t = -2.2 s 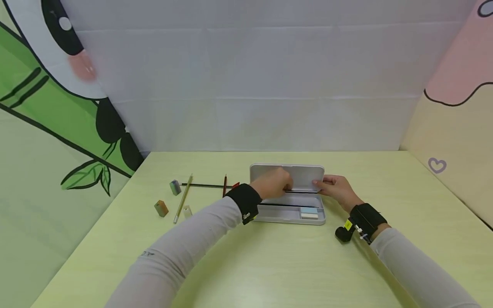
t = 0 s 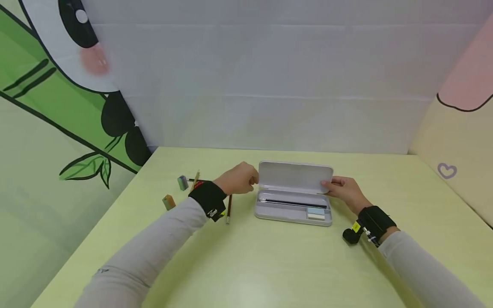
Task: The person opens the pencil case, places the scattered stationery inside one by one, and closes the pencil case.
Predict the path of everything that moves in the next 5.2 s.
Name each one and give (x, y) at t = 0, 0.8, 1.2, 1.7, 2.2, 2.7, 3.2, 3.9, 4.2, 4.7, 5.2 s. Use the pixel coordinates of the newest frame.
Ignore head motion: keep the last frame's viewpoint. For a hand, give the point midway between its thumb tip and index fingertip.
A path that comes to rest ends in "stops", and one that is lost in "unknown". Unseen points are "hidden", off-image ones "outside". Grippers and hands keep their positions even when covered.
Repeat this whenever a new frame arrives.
red pencil: (230, 199) (230, 199) (228, 200) (223, 198) (235, 196) (248, 195) (264, 206) (284, 216) (285, 217) (282, 221) (282, 222)
left hand: (248, 185) (227, 186) (223, 195) (214, 198) (213, 202) (229, 203) (246, 211) (268, 218) (270, 219) stops
right hand: (315, 182) (314, 182) (313, 189) (310, 203) (306, 213) (307, 211) (307, 209) (307, 208) (307, 208) stops

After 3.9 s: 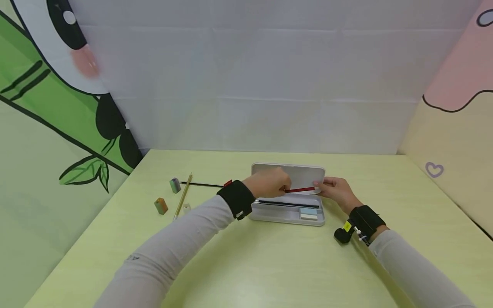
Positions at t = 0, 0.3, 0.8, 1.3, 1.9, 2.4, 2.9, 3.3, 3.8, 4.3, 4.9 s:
red pencil: (288, 191) (289, 192) (286, 197) (287, 197) (284, 201) stops
yellow pencil: (183, 196) (183, 196) (183, 196) (183, 196) (183, 196) (183, 196) (183, 196) (184, 193) (179, 190) (191, 187) (222, 191)
left hand: (276, 193) (278, 194) (277, 198) (277, 196) (275, 193) (217, 172) (184, 189) (178, 194) (172, 189) (187, 185) (211, 193)
right hand: (307, 182) (306, 182) (306, 182) (307, 179) (306, 178) (307, 173) (309, 173) (307, 179) (304, 191) stops

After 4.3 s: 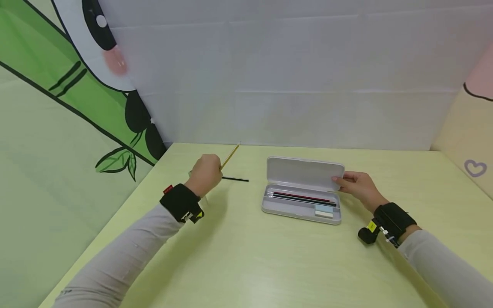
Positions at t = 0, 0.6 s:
yellow pencil: (217, 172) (246, 176)
left hand: (212, 172) (235, 180)

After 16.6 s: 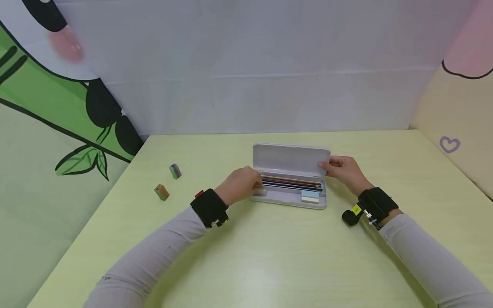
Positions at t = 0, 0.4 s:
left hand: (250, 191) (221, 182)

